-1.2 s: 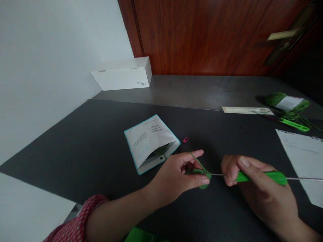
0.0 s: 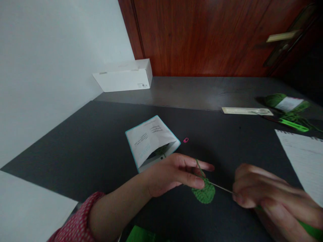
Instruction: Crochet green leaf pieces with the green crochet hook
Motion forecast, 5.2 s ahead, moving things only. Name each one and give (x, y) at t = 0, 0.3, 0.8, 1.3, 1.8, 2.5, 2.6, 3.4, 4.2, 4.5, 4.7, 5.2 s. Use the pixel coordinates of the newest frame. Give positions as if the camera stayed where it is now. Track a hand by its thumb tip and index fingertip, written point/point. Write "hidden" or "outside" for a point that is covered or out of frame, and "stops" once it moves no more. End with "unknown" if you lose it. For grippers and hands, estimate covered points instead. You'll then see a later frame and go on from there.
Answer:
green-handled crochet hook: (283, 216) (244, 170) (284, 199) (309, 228) (266, 183) (241, 207) (260, 220) (246, 182) (265, 180) (259, 213) (236, 218) (278, 216)
green crocheted leaf piece: (204, 192) (206, 187) (202, 212) (199, 214) (204, 200) (205, 189) (203, 188) (203, 174) (203, 174) (197, 165) (198, 165) (204, 185)
left hand: (209, 189)/(216, 170) (209, 184)/(217, 165) (211, 206)/(230, 192) (210, 213)/(235, 204) (212, 198)/(225, 183) (212, 186)/(216, 161) (211, 188)/(216, 163) (210, 174)/(206, 151) (211, 179)/(203, 173) (201, 169)/(200, 168) (203, 169)/(200, 168) (209, 183)/(213, 160)
right hand: (266, 216)/(241, 218) (231, 154)/(231, 176) (266, 187)/(251, 212) (290, 231)/(267, 241) (250, 168)/(243, 197) (226, 222)/(216, 207) (248, 228)/(224, 206) (229, 165)/(219, 178) (245, 162)/(233, 180) (229, 190)/(219, 194) (209, 194)/(206, 193) (269, 211)/(247, 213)

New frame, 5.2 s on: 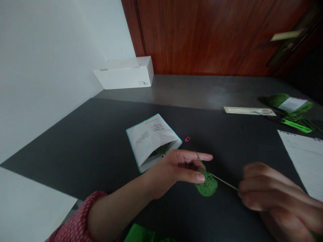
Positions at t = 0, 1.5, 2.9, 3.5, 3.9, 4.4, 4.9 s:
green-handled crochet hook: (285, 218) (252, 170) (311, 224) (316, 229) (260, 176) (308, 222) outside
green crocheted leaf piece: (206, 184) (209, 188) (196, 214) (197, 218) (207, 193) (200, 221) (198, 224)
left hand: (212, 183)/(216, 159) (215, 184)/(217, 159) (200, 204)/(229, 199) (203, 209)/(229, 211) (211, 192)/(217, 160) (205, 217)/(230, 194) (206, 222)/(242, 212)
right hand: (275, 213)/(251, 214) (236, 154)/(237, 178) (287, 227)/(262, 239) (285, 222)/outside (240, 159)/(238, 187) (289, 222)/(259, 238) outside

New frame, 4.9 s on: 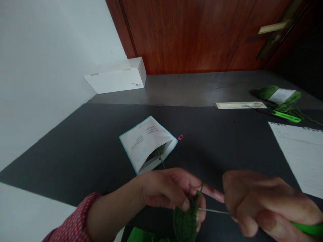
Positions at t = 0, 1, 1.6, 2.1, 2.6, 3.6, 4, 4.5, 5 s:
green-handled crochet hook: (294, 226) (301, 222) (281, 197) (248, 191) (254, 219) (236, 166) (253, 181) (239, 213) (227, 206)
green crocheted leaf piece: (185, 222) (187, 223) (186, 221) (197, 174) (197, 194) (196, 176) (193, 174) (188, 163) (195, 180)
left hand: (191, 220)/(229, 207) (188, 216)/(227, 202) (193, 213)/(230, 204) (201, 174)/(194, 173) (204, 195)/(206, 165) (203, 179)/(194, 174) (202, 178)/(193, 173) (194, 167)/(187, 166) (204, 185)/(203, 153)
right hand: (276, 237)/outside (272, 223)/outside (253, 183)/(247, 228) (223, 172)/(215, 189) (236, 235)/(222, 211) (222, 151)/(215, 171) (236, 165)/(222, 184) (216, 202)/(203, 195) (207, 211)/(203, 204)

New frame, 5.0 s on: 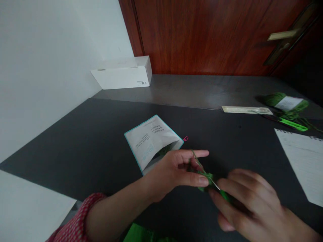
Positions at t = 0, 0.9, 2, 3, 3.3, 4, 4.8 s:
green-handled crochet hook: (236, 209) (269, 186) (255, 177) (254, 173) (255, 173) (258, 176) (260, 178)
green crocheted leaf piece: (203, 180) (202, 199) (198, 196) (200, 177) stops
left hand: (215, 186)/(211, 154) (208, 199)/(221, 177) (204, 198)/(221, 184) (206, 171)/(211, 157) (203, 167)/(209, 160) (202, 166)/(209, 159) (206, 169)/(212, 162)
right hand: (215, 212)/(210, 205) (250, 170)/(239, 195) (237, 160)/(238, 189) (240, 154)/(233, 173) (240, 154)/(232, 171) (242, 156)/(233, 173) (244, 159)/(233, 178)

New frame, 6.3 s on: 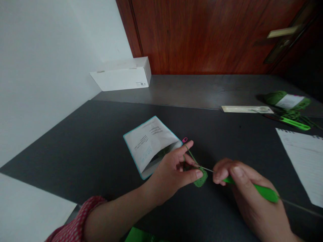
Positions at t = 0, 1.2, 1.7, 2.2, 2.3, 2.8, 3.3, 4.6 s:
green-handled crochet hook: (251, 188) (248, 187) (257, 176) (264, 213) (253, 223) (261, 211) (263, 183) (265, 186)
green crocheted leaf piece: (200, 177) (201, 180) (202, 181) (197, 169) (195, 166) (198, 167) (199, 173) (201, 178)
left hand: (208, 175)/(194, 143) (210, 179)/(206, 153) (211, 184)/(203, 177) (204, 176)/(198, 173) (201, 173)/(196, 171) (206, 172)/(197, 145) (207, 178)/(204, 172) (205, 170)/(203, 149)
right hand: (231, 170)/(220, 185) (230, 170)/(218, 184) (234, 158)/(230, 182) (232, 190)/(223, 198) (224, 199)/(215, 199) (236, 195)/(224, 199) (240, 160)/(230, 180) (245, 165)/(233, 185)

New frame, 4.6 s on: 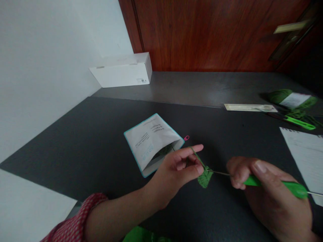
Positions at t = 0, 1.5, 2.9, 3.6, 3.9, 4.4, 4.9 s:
green-handled crochet hook: (274, 186) (254, 173) (281, 221) (261, 209) (228, 207) (272, 231) (295, 227)
green crocheted leaf piece: (205, 177) (208, 175) (205, 173) (200, 163) (206, 173) (206, 186) (206, 185)
left hand: (209, 169)/(206, 148) (214, 173)/(205, 146) (213, 180)/(206, 149) (209, 170)/(193, 137) (216, 183)/(207, 149) (213, 189)/(212, 157) (206, 188)/(216, 164)
right hand: (252, 164)/(239, 185) (241, 154)/(232, 173) (266, 215)/(239, 210) (243, 202)/(217, 194) (209, 211)/(204, 201) (270, 239)/(235, 217) (265, 204)/(241, 213)

